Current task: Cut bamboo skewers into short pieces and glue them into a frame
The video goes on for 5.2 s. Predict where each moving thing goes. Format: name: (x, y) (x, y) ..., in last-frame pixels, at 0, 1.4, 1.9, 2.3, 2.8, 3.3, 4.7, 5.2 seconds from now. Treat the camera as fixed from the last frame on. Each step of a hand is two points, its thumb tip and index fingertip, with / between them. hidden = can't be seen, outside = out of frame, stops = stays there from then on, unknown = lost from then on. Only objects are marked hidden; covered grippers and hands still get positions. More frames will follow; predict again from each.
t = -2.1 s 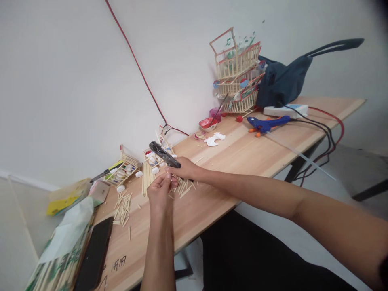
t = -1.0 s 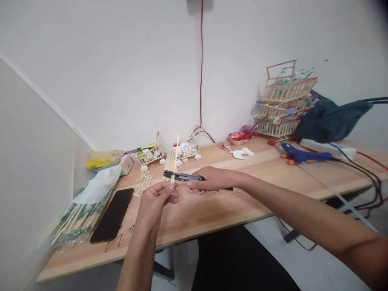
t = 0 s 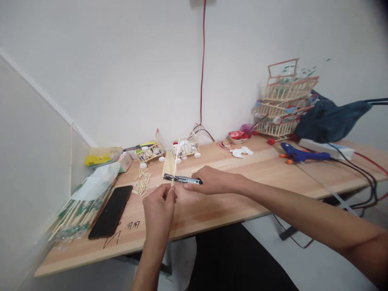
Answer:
black cutting pliers: (187, 180) (174, 197) (188, 150) (230, 139) (222, 140) (217, 143) (201, 148) (200, 148)
bamboo skewer: (176, 163) (138, 174) (138, 174) (138, 174) (140, 170) hidden (202, 151) (203, 152)
short bamboo piece: (172, 184) (161, 204) (161, 194) hidden hidden hidden (197, 165) (198, 164)
left hand: (174, 187)/(176, 194) (163, 207)/(165, 214) (164, 198)/(164, 199) (191, 177)/(193, 178) (133, 173)/(133, 174) unknown
right hand: (183, 189)/(198, 190) (172, 207)/(187, 200) (189, 156)/(192, 167) (235, 131)/(223, 140) (223, 134)/(214, 144) (213, 138)/(207, 148) (197, 161)/(201, 163) (196, 161)/(200, 164)

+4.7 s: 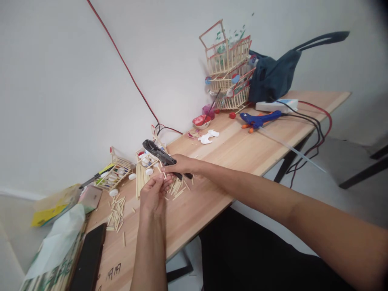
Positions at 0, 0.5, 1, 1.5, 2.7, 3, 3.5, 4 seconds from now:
black cutting pliers: (161, 155) (160, 156) (166, 154) (166, 154) (154, 186) (154, 190) (148, 196) (148, 200)
bamboo skewer: (159, 162) (159, 163) (162, 165) (162, 164) (112, 190) (129, 192) (126, 200) (125, 203)
short bamboo piece: (164, 175) (164, 174) (166, 173) (166, 173) (123, 203) (139, 205) (136, 209) (135, 212)
left hand: (166, 173)/(164, 176) (169, 175)/(167, 178) (172, 178)/(170, 175) (170, 176)/(171, 175) (129, 208)/(130, 205) (143, 213)/(145, 212) (141, 216)/(144, 215) (140, 219)/(142, 218)
right hand: (161, 171)/(168, 171) (160, 172)/(167, 172) (161, 166)/(168, 170) (161, 166)/(167, 169) (156, 199)/(165, 192) (154, 204)/(169, 196) (147, 211)/(167, 201) (146, 216)/(166, 203)

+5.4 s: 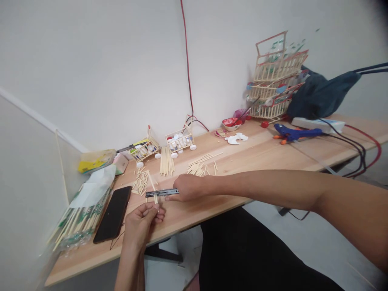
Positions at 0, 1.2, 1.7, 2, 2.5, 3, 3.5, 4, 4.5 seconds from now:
black cutting pliers: (166, 192) (200, 135) (190, 143) (186, 144) (194, 136) (190, 139) (185, 144) (182, 148) (185, 146)
bamboo skewer: (152, 187) hidden hidden hidden hidden hidden (184, 164) (182, 160) (186, 162)
short bamboo piece: (156, 200) hidden (187, 161) (187, 158) (188, 153) (187, 158) (185, 161) (186, 167) (189, 166)
left hand: (162, 206)/(161, 208) (190, 168)/(190, 170) unknown
right hand: (164, 204)/(178, 194) (194, 136)/(192, 144) (186, 151)/(187, 157) (185, 157)/(183, 158) (188, 146)/(188, 147) (185, 151)/(187, 152) (184, 157)/(185, 159) (184, 160)/(184, 162) (184, 157)/(188, 159)

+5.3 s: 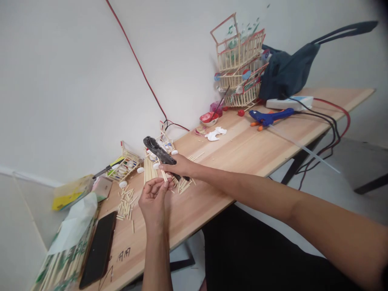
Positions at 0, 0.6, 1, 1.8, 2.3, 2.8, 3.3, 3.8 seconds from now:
black cutting pliers: (162, 154) (161, 155) (157, 166) (162, 186) (155, 196) (155, 199) (156, 202) (151, 213)
bamboo skewer: (163, 172) (163, 173) (161, 179) (139, 199) (139, 204) (139, 205) (140, 207) (136, 220)
short bamboo piece: (165, 177) (165, 177) (158, 185) (141, 204) (140, 209) (141, 211) (141, 213) (137, 226)
left hand: (167, 182)/(161, 181) (167, 182)/(162, 181) (167, 181)/(167, 183) (144, 211)/(148, 212) (143, 216)/(148, 217) (143, 220)/(148, 220) (143, 223)/(147, 221) (139, 236)/(143, 237)
right hand: (158, 168)/(166, 169) (159, 169)/(166, 171) (160, 176)/(163, 175) (162, 201)/(177, 196) (156, 210)/(174, 202) (155, 212)/(172, 207) (155, 217)/(173, 206) (149, 227)/(165, 211)

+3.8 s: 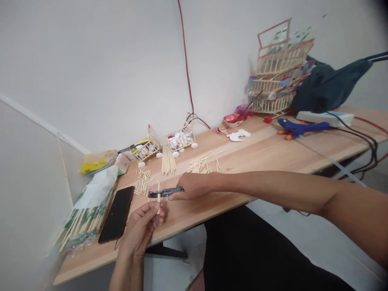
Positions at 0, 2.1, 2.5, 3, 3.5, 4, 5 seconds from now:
black cutting pliers: (170, 192) (204, 133) (188, 143) (192, 136) (193, 136) (192, 136) (196, 133)
short bamboo piece: (159, 199) hidden (190, 159) (190, 154) (191, 154) (191, 155) hidden
left hand: (162, 206)/(162, 210) (196, 166)/(194, 167) (194, 160)/(192, 165) (175, 159)/(173, 159) (164, 171)/(162, 171) (162, 171)/(162, 175) (152, 161)/(146, 163)
right hand: (169, 202)/(181, 195) (198, 132)/(196, 142) (189, 156)/(189, 157) (190, 147)/(189, 148) (191, 147)/(191, 149) (191, 147)/(190, 148) (194, 141)/(193, 142)

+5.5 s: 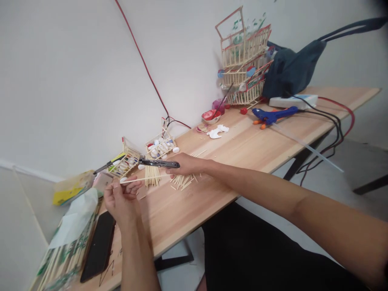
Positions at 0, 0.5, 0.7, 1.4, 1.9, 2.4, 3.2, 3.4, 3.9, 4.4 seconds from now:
black cutting pliers: (162, 164) (160, 165) (162, 158) (166, 148) (177, 139) (174, 145) (167, 147) (166, 147) (173, 139) (165, 148)
bamboo skewer: (144, 179) (187, 182) (202, 189) (216, 201) (173, 151) (169, 155) (162, 154) (161, 153) (172, 155) (167, 156)
left hand: (122, 180)/(119, 183) (164, 171)/(159, 170) (157, 174)/(154, 173) (223, 210)/(230, 205) (163, 173)/(164, 165) (175, 162)/(169, 163) (173, 166)/(167, 167) (174, 166)/(167, 168) (178, 167)/(174, 163) (174, 167)/(167, 167)
right hand: (169, 172)/(169, 173) (166, 173)/(167, 174) (168, 167)/(169, 168) (171, 156)/(172, 157) (171, 148)/(171, 153) (167, 154)/(171, 157) (165, 161)/(168, 161) (166, 161)/(166, 161) (169, 151)/(172, 154) (167, 162)/(168, 163)

